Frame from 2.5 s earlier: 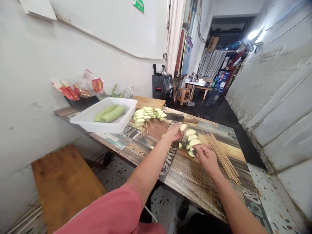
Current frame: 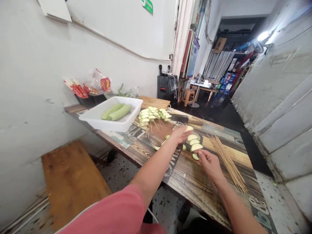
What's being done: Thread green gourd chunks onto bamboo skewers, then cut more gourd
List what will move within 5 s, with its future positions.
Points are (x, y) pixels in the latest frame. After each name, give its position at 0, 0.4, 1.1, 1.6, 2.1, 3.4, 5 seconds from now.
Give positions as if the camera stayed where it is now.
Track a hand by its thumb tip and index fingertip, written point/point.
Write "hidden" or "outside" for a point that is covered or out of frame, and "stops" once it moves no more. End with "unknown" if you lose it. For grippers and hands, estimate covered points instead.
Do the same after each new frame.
bamboo skewer with gourd chunks: (195, 146) (195, 146) (195, 146) (196, 145) (199, 144) (204, 142) (163, 114)
green gourd chunk: (193, 137) (191, 138) (192, 138) (194, 137) (195, 134) (201, 134) hidden
green gourd chunk: (189, 129) (188, 129) (190, 131) (193, 132) (193, 129) (200, 128) hidden
left hand: (188, 126)/(190, 128) (186, 126)/(188, 127) (189, 128)/(189, 129) (191, 130)/(192, 131) (187, 124)/(194, 127) (169, 136)/(171, 134) unknown
right hand: (198, 151)/(194, 153) (197, 152)/(193, 153) (197, 152)/(193, 154) (197, 151)/(194, 152) (203, 151)/(200, 148) (207, 149)/(205, 146) (164, 115)/(164, 117)

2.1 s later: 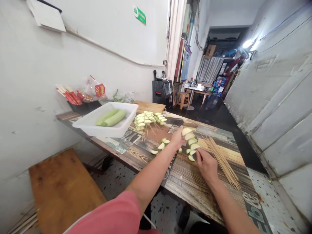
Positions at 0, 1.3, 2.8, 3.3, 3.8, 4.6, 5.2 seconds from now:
bamboo skewer with gourd chunks: (194, 145) (198, 143) (158, 117) hidden hidden hidden hidden
bamboo skewer: hidden hidden hidden hidden hidden (206, 146) (192, 147)
green gourd chunk: (187, 131) (194, 130) hidden hidden hidden hidden hidden
left hand: (182, 126)/(189, 129) (165, 139)/(166, 137) unknown
right hand: (198, 152)/(195, 149) (201, 150)/(199, 147) (159, 119)/(160, 121) (221, 150)/(224, 150) (222, 156)/(221, 157) (208, 148)/(206, 145) (194, 153)/(191, 150)

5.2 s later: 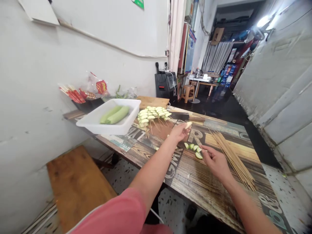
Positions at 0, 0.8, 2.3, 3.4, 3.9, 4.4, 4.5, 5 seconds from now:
bamboo skewer: (199, 144) (199, 145) (195, 145) (197, 146) (193, 146) (196, 150) stops
green gourd chunk: (189, 125) (187, 124) (189, 125) (189, 126) (190, 127) (191, 128) (191, 128) (194, 130)
right hand: (202, 150)/(198, 147) (202, 151)/(197, 147) (197, 150)/(193, 148) (198, 149)/(196, 152) (192, 146)/(191, 147) (193, 147)/(191, 149) (194, 147)/(192, 150) (194, 144)/(193, 144)

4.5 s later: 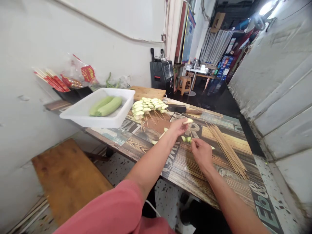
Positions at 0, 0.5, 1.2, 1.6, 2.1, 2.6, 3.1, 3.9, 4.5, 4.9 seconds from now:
bamboo skewer: (194, 142) (195, 144) (200, 142) (203, 141) (201, 142) (200, 141) (192, 142) stops
green gourd chunk: (189, 121) (191, 124) (200, 132) (202, 130) (199, 132) (199, 132) (190, 135) stops
green gourd chunk: hidden hidden hidden hidden hidden (183, 122) (182, 115) (182, 117) (183, 118) (185, 120)
left hand: (188, 119)/(188, 120) (190, 122)/(190, 122) (202, 130)/(200, 132) (172, 131)/(172, 128) (175, 132)/(173, 127) (184, 123)/(184, 126) (181, 116)/(181, 113) (181, 117)/(182, 117) (182, 117)/(183, 117) (185, 119)/(185, 119)
right hand: (192, 141)/(189, 143) (192, 137)/(190, 137) (197, 136)/(197, 138) (200, 134)/(198, 135) (198, 136)/(197, 137) (198, 136)/(195, 138) (191, 140)/(189, 143) stops

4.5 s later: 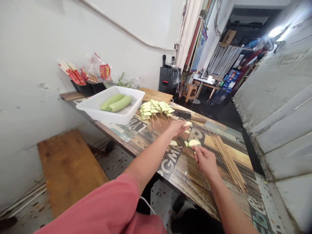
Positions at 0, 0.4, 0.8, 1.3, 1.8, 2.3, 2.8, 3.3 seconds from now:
green gourd chunk: (188, 124) (189, 126) (191, 126) (191, 126) (192, 127) (191, 126) (195, 129) (195, 131)
left hand: (187, 123)/(188, 123) (190, 125)/(190, 125) (189, 123)/(192, 124) (189, 125)/(190, 125) (190, 126)/(192, 125) (190, 126)/(192, 125) (193, 128)/(195, 128) (195, 129)/(196, 129)

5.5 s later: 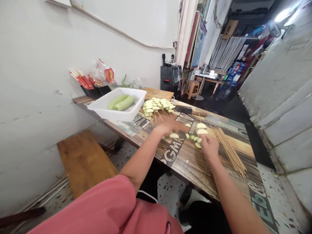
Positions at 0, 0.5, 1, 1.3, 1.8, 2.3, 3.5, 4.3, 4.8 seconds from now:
bamboo skewer: (203, 136) (199, 135) (192, 140) (192, 141) (192, 141) (192, 141) (190, 140) (191, 139) (193, 138)
green gourd chunk: (202, 131) (199, 132) (191, 137) (192, 138) (191, 137) (192, 138) (189, 137) (190, 135) (192, 134)
green gourd chunk: (201, 125) (197, 125) (188, 131) (189, 132) (189, 131) (189, 131) (187, 130) (188, 128) (190, 128)
green gourd chunk: hidden (189, 123) (182, 117) (183, 117) (183, 117) (186, 119) (186, 120) (187, 120) (190, 122)
left hand: (170, 134)/(175, 132) (188, 124)/(193, 121) (180, 116)/(182, 115) (181, 116)/(183, 115) (182, 117)/(183, 116) (185, 118)/(186, 117) (186, 117)/(186, 118) (187, 117)/(188, 118) (191, 119)/(193, 121)
right hand: (202, 136)/(198, 136) (199, 136)/(195, 139) (191, 141)/(188, 144) (191, 141)/(189, 144) (192, 140)/(188, 143) (191, 140)/(188, 144) (189, 140)/(186, 143) (190, 138)/(188, 141) (192, 138)/(190, 141)

